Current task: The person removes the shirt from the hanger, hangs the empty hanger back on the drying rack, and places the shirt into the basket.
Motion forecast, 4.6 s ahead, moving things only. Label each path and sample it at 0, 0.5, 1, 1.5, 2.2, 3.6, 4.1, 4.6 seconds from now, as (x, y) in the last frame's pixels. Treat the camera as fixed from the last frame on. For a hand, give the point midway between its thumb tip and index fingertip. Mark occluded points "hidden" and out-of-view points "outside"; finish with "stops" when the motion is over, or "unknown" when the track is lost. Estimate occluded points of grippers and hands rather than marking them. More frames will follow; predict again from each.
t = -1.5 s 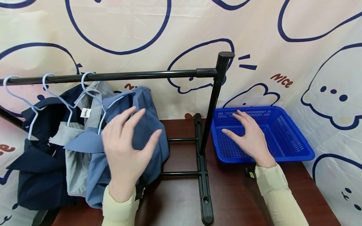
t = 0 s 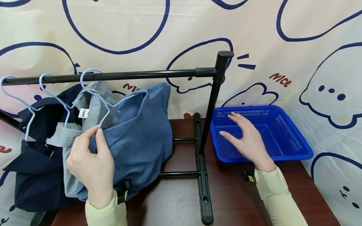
blue collared shirt: (134, 141) (138, 140) (146, 146) (150, 148) (179, 163) (200, 137) (204, 167) (204, 178)
light blue hanger: (109, 108) (112, 107) (125, 118) (122, 124) (158, 140) (239, 87) (227, 124) (213, 134)
left hand: (94, 127) (94, 127) (102, 132) (93, 139) (127, 144) (159, 149) unknown

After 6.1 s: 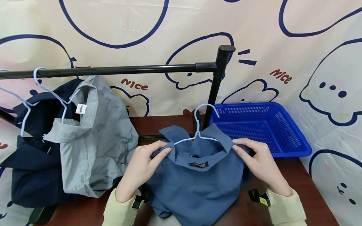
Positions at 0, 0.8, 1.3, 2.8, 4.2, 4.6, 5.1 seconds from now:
light blue hanger: (197, 139) (208, 147) (215, 146) (223, 144) (238, 137) (237, 136) (230, 138)
left hand: (168, 150) (178, 154) (177, 151) (167, 154) (156, 154) (158, 153) (164, 155)
right hand: (229, 144) (211, 148) (217, 146) (227, 144) (240, 137) (240, 136) (234, 137)

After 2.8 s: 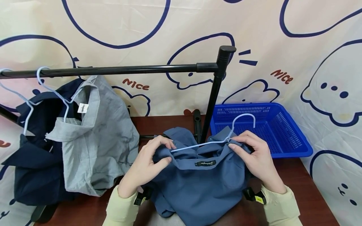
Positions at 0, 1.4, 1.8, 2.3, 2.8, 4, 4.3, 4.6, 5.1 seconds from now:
blue collared shirt: (199, 179) (200, 175) (199, 175) (200, 175) (194, 177) (190, 178) (190, 177) (191, 178) (193, 179)
light blue hanger: (224, 144) (238, 137) (238, 136) (231, 138) (213, 145) (208, 144) (205, 144) (200, 145) (193, 148)
left hand: (167, 154) (157, 154) (159, 153) (165, 154) (179, 159) (129, 129) (144, 133) (164, 139) (183, 143)
right hand: (228, 144) (241, 137) (241, 136) (234, 137) (220, 141) (213, 140) (209, 141) (203, 141) (196, 143)

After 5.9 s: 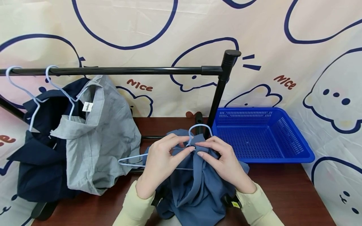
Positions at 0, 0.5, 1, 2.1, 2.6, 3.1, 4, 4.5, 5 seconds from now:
light blue hanger: (188, 153) (176, 151) (153, 149) (123, 134) (118, 128) (111, 123) (104, 102) (108, 103) (108, 107)
left hand: (188, 144) (177, 141) (151, 134) (112, 123) (106, 118) (98, 112) (91, 87) (97, 91) (96, 96)
right hand: (194, 149) (201, 150) (208, 151) (200, 142) (193, 119) (177, 85) (165, 69) unknown

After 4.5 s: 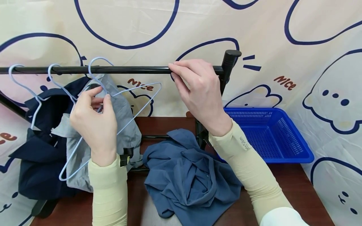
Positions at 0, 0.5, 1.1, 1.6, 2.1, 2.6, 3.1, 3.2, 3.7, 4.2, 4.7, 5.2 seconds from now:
light blue hanger: (110, 102) (110, 106) (118, 107) stops
left hand: (99, 89) (98, 94) (107, 93) (139, 108) (166, 131) (175, 149) (181, 160) (181, 161) (182, 162) (185, 164) (186, 164) (184, 170)

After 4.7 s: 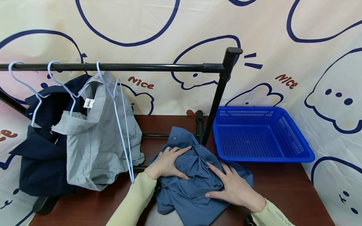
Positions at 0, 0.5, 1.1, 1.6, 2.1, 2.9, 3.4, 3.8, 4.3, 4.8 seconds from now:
blue collared shirt: (195, 177) (195, 178) (192, 179) (193, 178) (192, 174) (201, 158) (231, 132) (267, 119) (266, 121) (256, 130)
left hand: (186, 162) (184, 168) (183, 173) (179, 169) (179, 166) (182, 149) (204, 132) (237, 120) (247, 115) (241, 125)
right hand: (203, 177) (200, 178) (201, 175) (202, 173) (206, 172) (217, 158) (253, 140) unknown

